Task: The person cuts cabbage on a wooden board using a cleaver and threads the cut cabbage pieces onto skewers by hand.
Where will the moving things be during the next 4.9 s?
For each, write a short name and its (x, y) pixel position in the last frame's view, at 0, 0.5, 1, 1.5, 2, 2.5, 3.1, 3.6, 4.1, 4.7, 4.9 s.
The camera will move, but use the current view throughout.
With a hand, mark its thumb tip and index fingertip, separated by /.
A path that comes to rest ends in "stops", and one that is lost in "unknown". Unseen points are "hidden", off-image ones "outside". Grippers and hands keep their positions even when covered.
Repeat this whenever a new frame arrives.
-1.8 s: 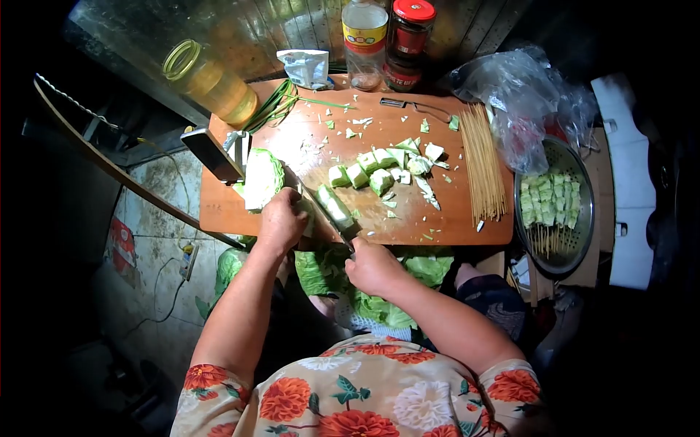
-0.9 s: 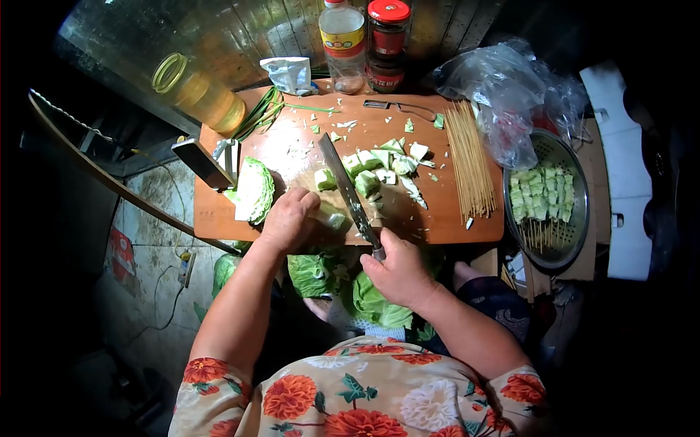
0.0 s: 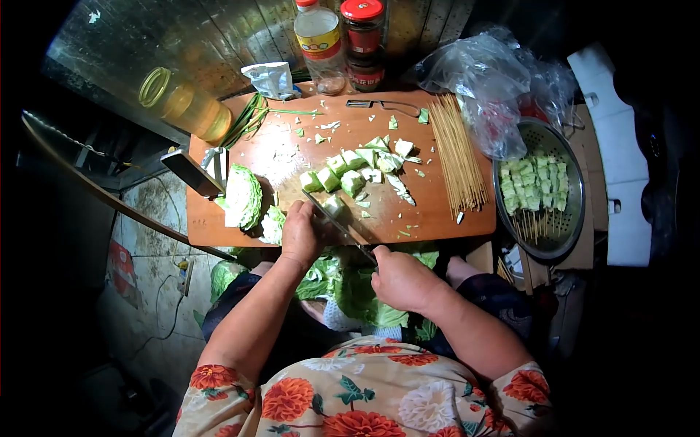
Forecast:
cleaver: (334, 221) (334, 218) (320, 227) (322, 230) (321, 221) (320, 218) (316, 222) (315, 216) (322, 196) (319, 197) (310, 201)
thick cabbage strip: (326, 213) (328, 212) (325, 218) (322, 221) (320, 221) (317, 225) (316, 228) (315, 227) (306, 206) hidden hidden
left hand: (328, 227)/(319, 214) (325, 229)/(319, 218) (313, 227)/(308, 226) (315, 229)/(310, 226) (319, 229)/(315, 223) (310, 225)/(305, 225) (311, 232)/(305, 231) (311, 233)/(305, 231) (298, 211)/(292, 197) (262, 205)/(263, 197) (257, 225)/(254, 215)
right hand: (375, 275)/(382, 259) (379, 261)/(380, 253) (369, 278)/(370, 265) (372, 280)/(374, 265) (361, 265)/(361, 252) (358, 265)/(362, 258) (354, 279)/(360, 267) (347, 267)/(353, 260) (346, 259)/(354, 250) (346, 265)/(354, 255) (342, 268)/(349, 256)

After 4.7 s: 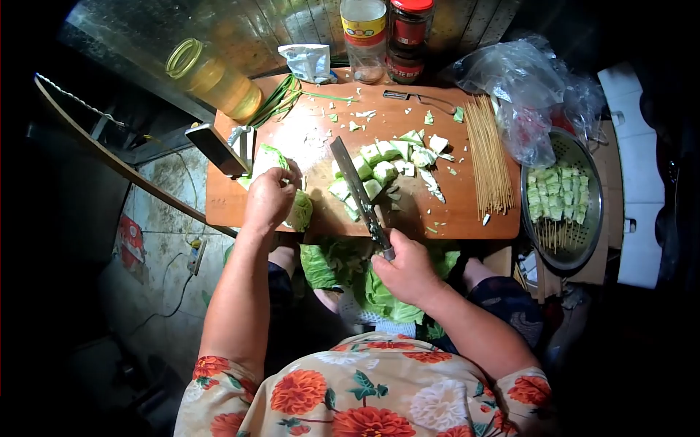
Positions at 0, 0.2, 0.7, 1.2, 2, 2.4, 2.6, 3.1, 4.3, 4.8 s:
cleaver: (354, 185) (345, 188) (338, 194) (336, 198) (330, 213) (331, 213) (335, 210) (330, 216) (320, 221) (319, 220)
leafy cabbage strip: (300, 210) (300, 210) (306, 207) (309, 207) (305, 207) (309, 205) (312, 204) (311, 213) (318, 213) (318, 214)
left hand: (291, 189)/(292, 180) (283, 209)/(281, 198) (296, 209)/(293, 205) (304, 209)/(296, 203) (294, 220)/(289, 225) (305, 206)/(305, 214) (307, 206)/(303, 211) (310, 214)/(309, 206) (312, 207)/(310, 213) (312, 212)/(309, 213)
right hand: (377, 257)/(384, 247) (372, 260)/(379, 248) (371, 266)/(379, 256) (369, 268)/(375, 253) (363, 274)/(366, 260) (365, 275)/(370, 260) (366, 274)/(373, 255) (369, 276)/(373, 261) (358, 277)/(361, 257) (360, 273)/(366, 258)

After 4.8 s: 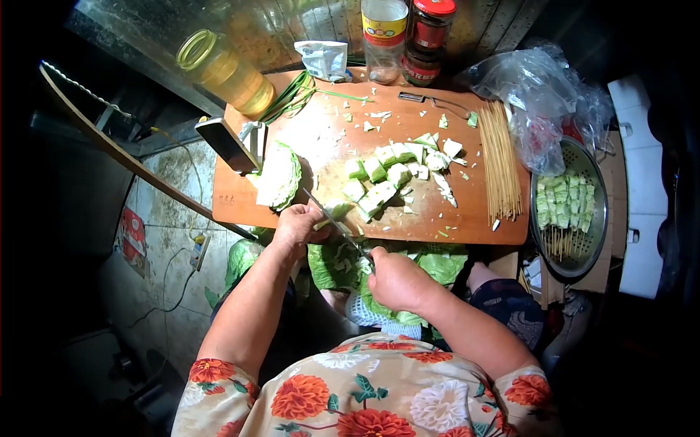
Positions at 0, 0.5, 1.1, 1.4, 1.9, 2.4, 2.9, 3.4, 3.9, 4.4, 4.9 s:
cleaver: (332, 221) (332, 218) (335, 213) (335, 215) (334, 213) (327, 213) (330, 215) (369, 273) (387, 273) stops
ribbed cabbage chunk: hidden hidden hidden hidden (321, 210) (320, 221) (318, 224) (315, 198) (442, 202) (437, 185) (423, 175)
left hand: (324, 212)/(320, 213) (325, 212)/(322, 215) (317, 219)/(317, 207) (318, 228)/(318, 212) (317, 211)/(316, 203) (316, 222)/(311, 224) (314, 218)/(311, 222) (312, 215)/(305, 182) (444, 223)/(429, 192) (426, 181)/(422, 176) (411, 171)/(412, 169)
right hand: (373, 276)/(379, 261) (367, 264)/(372, 251) (369, 263)/(374, 255) (368, 264)/(371, 247) (366, 264)/(370, 246) (356, 269)/(361, 259) (357, 270)/(361, 261) (415, 301)/(414, 289) (453, 222)/(446, 213) (456, 218)/(451, 216) (498, 196)/(496, 203)

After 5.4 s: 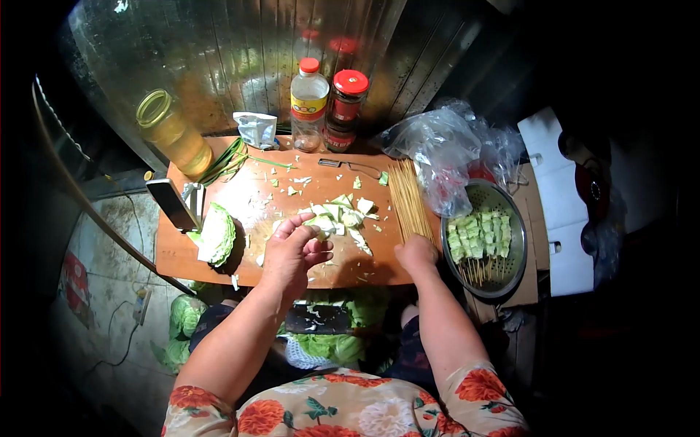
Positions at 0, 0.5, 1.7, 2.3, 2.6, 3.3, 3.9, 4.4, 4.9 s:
ribbed cabbage chunk: (319, 225) (287, 200) (347, 249) (328, 248) (300, 281) (315, 331) (320, 331) stops
bamboo skewer: hidden (320, 250) (328, 221) (307, 240) (270, 280) (279, 354) (285, 350) stops
left hand: (314, 227)/(311, 219) (279, 203)/(282, 204) (339, 254)/(337, 240) (278, 232)/(279, 229) (325, 242)/(330, 235) (349, 308)/(354, 269) (357, 291)/(358, 290) stops
right hand: (402, 247)/(409, 248) (350, 286)/(355, 287) (352, 264)/(355, 275) (342, 265)/(347, 266) (322, 289)/(322, 282) (329, 315)/(329, 294) (336, 312)/(327, 283) (335, 308)/(323, 287) (330, 308)/(326, 262)

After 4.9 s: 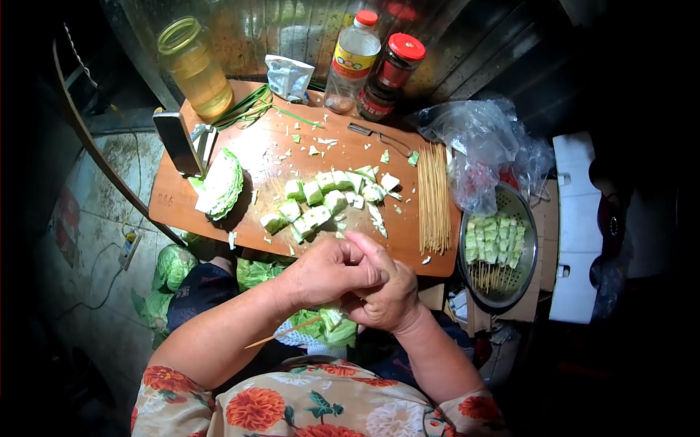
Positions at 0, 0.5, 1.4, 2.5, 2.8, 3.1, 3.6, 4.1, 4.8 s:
ribbed cabbage chunk: (331, 317) (334, 322) (346, 311) (357, 233) (351, 234) (347, 239) (349, 239) (354, 249) (356, 248)
layered cabbage chunk: (273, 222) (273, 222) (273, 222) (275, 223) (282, 227) (274, 201) (302, 161) (297, 153) (305, 157)
bamboo skewer: (287, 331) (288, 332) (308, 332) (335, 199) (326, 200) (323, 206) (328, 208) (325, 214) (333, 212)
left hand: (375, 275)/(374, 278) (363, 276)/(361, 280) (380, 272)/(373, 262) (272, 232)/(267, 222) (286, 241)/(270, 223) (277, 210)/(274, 195) (291, 169)/(294, 146) (282, 156)/(289, 139) (306, 169)/(301, 142)
right hand: (341, 291)/(351, 238) (340, 294)/(342, 248) (343, 297)/(341, 293) (367, 251)/(353, 258) (361, 252)/(347, 259) (358, 259)/(343, 263) (361, 258)/(344, 258) (367, 267)/(351, 269) (367, 267)/(351, 272)

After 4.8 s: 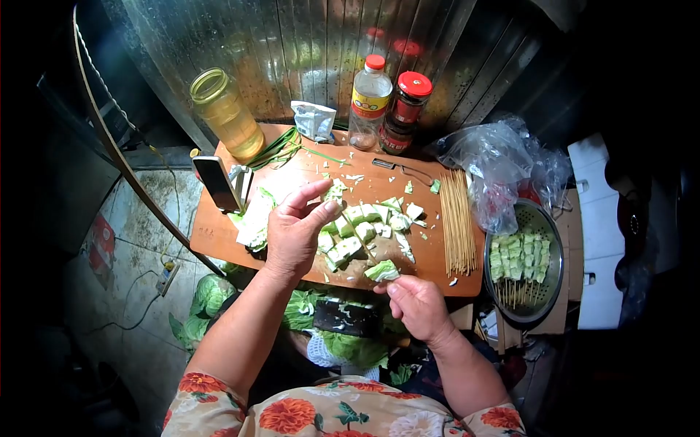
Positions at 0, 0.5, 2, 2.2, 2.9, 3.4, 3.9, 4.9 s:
ribbed cabbage chunk: (382, 271) (374, 271) (383, 271) (398, 263) (369, 282) (374, 269) (375, 260) (374, 267)
layered cabbage chunk: (332, 194) (348, 207) (335, 207) (335, 219) (342, 226) (367, 249) (370, 241) (369, 250)
bamboo skewer: (360, 240) (364, 246) (370, 243) (391, 234) (355, 257) (370, 259) (371, 247) (366, 248)
left hand: (334, 205)/(329, 182) (348, 217)/(344, 198) (328, 206)/(331, 192) (320, 213)/(327, 200) (335, 215)/(358, 217) (361, 233)/(381, 241) (345, 215)/(365, 228) (324, 226)/(317, 222)
right hand: (391, 287)/(378, 293) (380, 288)/(367, 292) (392, 287)/(375, 295) (403, 280)/(385, 288) (377, 297)/(364, 307) (381, 284)/(368, 294) (384, 279)/(379, 279) (386, 286)/(376, 287)

